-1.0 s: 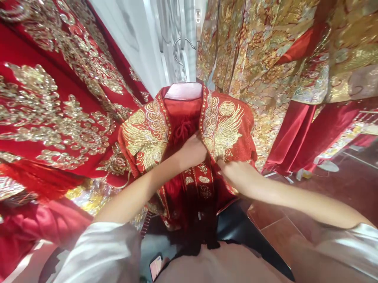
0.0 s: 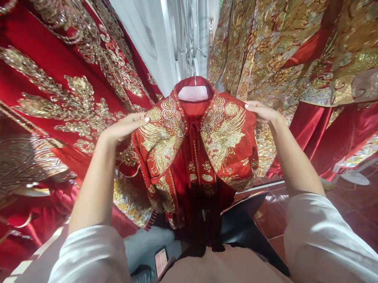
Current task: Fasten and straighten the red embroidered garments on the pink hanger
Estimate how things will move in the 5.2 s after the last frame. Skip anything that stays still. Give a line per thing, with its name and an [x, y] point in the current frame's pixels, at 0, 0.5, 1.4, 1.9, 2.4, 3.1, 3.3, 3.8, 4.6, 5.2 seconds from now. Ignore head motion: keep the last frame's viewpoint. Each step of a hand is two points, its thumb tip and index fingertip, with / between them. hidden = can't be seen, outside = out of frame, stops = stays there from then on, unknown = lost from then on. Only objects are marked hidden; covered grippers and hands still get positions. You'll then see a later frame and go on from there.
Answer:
red jacket with gold phoenix embroidery: [204, 138] [201, 139] [192, 141] [194, 137] stops
left hand: [156, 121]/[159, 123] [177, 179]/[168, 170] [189, 200]/[188, 207] [195, 188]/[194, 186] unknown
right hand: [237, 107]/[231, 109] [222, 167]/[225, 158] [213, 193]/[210, 193] [198, 188]/[196, 184] [220, 197]/[229, 191] [213, 203]/[215, 203] [209, 204]/[213, 206] [206, 206]/[211, 207] [203, 202]/[208, 201] [203, 198]/[207, 198]

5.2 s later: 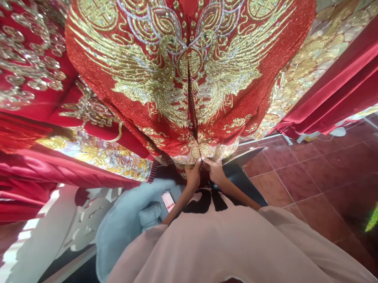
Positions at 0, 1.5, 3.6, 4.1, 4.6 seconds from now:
left hand: [201, 159]/[195, 153] [200, 158]/[198, 156] [89, 4]/[102, 37] outside outside
right hand: [202, 158]/[206, 157] [197, 153]/[200, 155] outside/[285, 22] outside outside

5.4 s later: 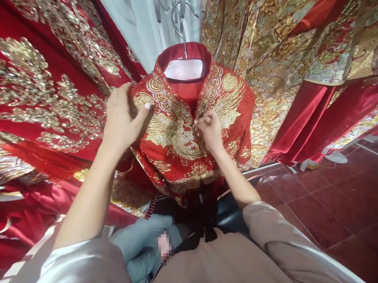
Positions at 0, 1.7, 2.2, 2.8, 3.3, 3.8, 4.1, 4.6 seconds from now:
red jacket with gold phoenix embroidery: [192, 130] [245, 152] [291, 229] [244, 206] stops
red pleated embroidered skirt: [201, 198] [201, 198] [201, 198] [193, 145] [192, 145] [195, 154] stops
right hand: [194, 124]/[202, 122] [257, 126]/[255, 131] [305, 217]/[300, 217] [242, 186]/[244, 190] [202, 116]/[192, 106] [205, 136]/[210, 131] [201, 143]/[211, 145] [193, 137]/[194, 140]

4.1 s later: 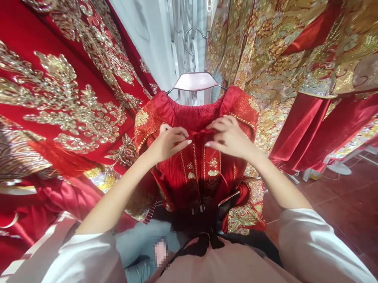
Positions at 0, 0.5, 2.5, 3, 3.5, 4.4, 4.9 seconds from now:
red pleated embroidered skirt: [196, 157] [196, 157] [196, 179] [198, 175] [202, 168] [194, 159] [205, 148]
left hand: [190, 141]/[186, 147] [194, 137]/[195, 140] [165, 153]/[156, 154] unknown
right hand: [205, 146]/[214, 149] [197, 141]/[198, 144] [242, 127]/[245, 125] [278, 87]/[252, 104] [267, 89]/[273, 93] [247, 96]/[249, 108] [270, 73]/[275, 64]

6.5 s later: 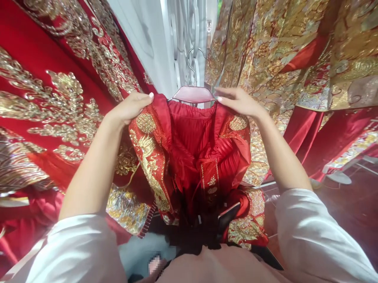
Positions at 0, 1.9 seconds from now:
right hand: [216, 102]/[211, 102] [231, 103]/[228, 110]

